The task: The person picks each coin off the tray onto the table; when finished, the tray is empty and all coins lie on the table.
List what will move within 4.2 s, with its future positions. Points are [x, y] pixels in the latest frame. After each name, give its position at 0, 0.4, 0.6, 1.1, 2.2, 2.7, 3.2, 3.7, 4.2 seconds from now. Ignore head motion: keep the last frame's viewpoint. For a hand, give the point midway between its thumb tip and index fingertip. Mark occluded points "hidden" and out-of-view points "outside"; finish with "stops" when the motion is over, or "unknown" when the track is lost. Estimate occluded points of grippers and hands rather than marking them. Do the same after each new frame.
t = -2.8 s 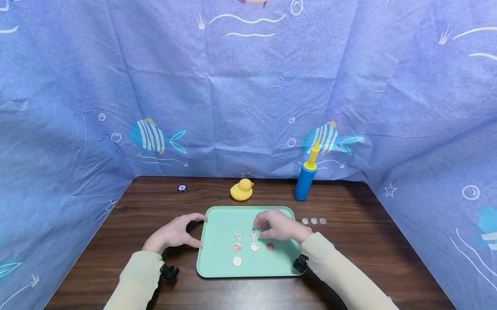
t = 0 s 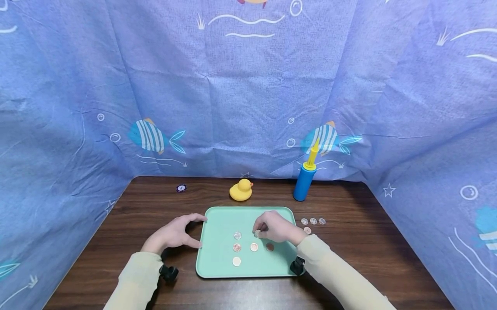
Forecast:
silver coin: [257, 232] [260, 232] [265, 231] [280, 228] [314, 232] stops
right hand: [255, 236] [260, 234] [263, 233] [279, 230] [315, 234] [318, 234] [319, 233] [318, 233] [318, 229]

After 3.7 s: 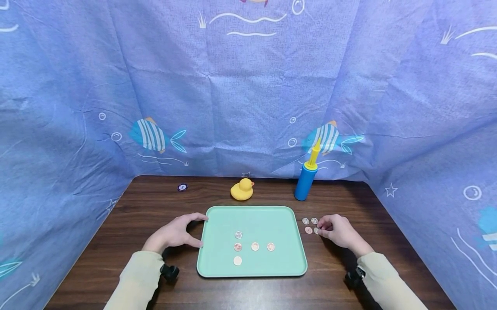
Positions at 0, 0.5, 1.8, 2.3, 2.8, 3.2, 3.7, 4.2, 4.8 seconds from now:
silver coin: [238, 234] [238, 234] [238, 234] [238, 234] [237, 235] [237, 235] [237, 235] [239, 234] [252, 234]
right hand: [320, 233] [320, 229] [260, 230] [240, 234] [234, 238] [235, 237] [236, 237] [236, 237] [250, 236]

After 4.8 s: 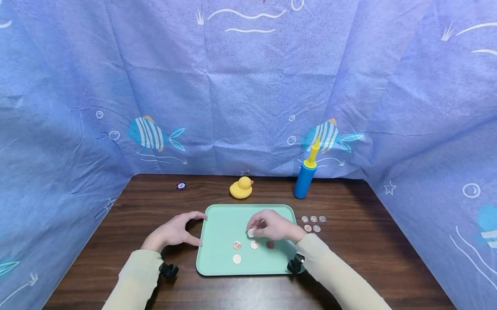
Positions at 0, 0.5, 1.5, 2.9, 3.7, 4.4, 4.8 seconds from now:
silver coin: [251, 232] [270, 227] [305, 228] [327, 228] [326, 229] hidden hidden
right hand: [249, 235] [268, 229] [305, 229] [328, 231] [328, 229] [308, 224] [290, 230]

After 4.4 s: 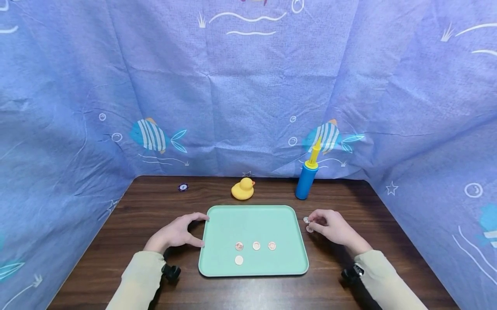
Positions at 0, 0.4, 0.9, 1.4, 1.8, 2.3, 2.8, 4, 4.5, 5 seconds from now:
copper coin: [272, 245] [272, 245] [272, 245] [271, 246] [271, 245] [270, 246] [271, 245] [284, 238] [302, 235] [315, 240]
right hand: [310, 225] [291, 231] [271, 246] [269, 249] [269, 249] [269, 249] [270, 249] [282, 240] [302, 236] [315, 241]

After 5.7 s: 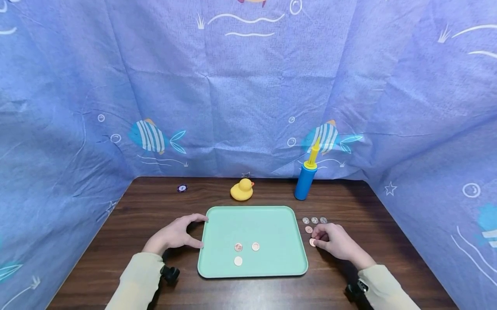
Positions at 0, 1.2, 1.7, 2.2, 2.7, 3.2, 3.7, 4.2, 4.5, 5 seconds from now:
right hand: [314, 243] [313, 241] [313, 225] [289, 229] [267, 245] [256, 250] [252, 251] stops

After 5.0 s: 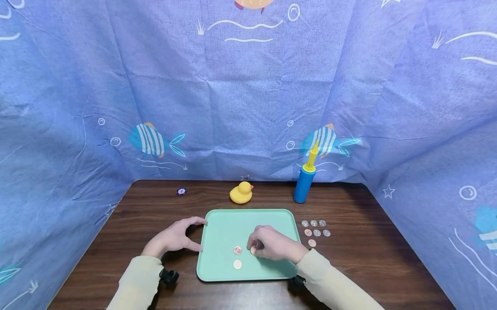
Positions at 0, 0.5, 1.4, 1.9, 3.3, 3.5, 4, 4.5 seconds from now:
copper coin: [253, 250] [255, 249] [270, 242] [291, 238] [323, 242] stops
right hand: [251, 253] [251, 253] [268, 246] [290, 241] [324, 243] [324, 245] [322, 245] [324, 239]

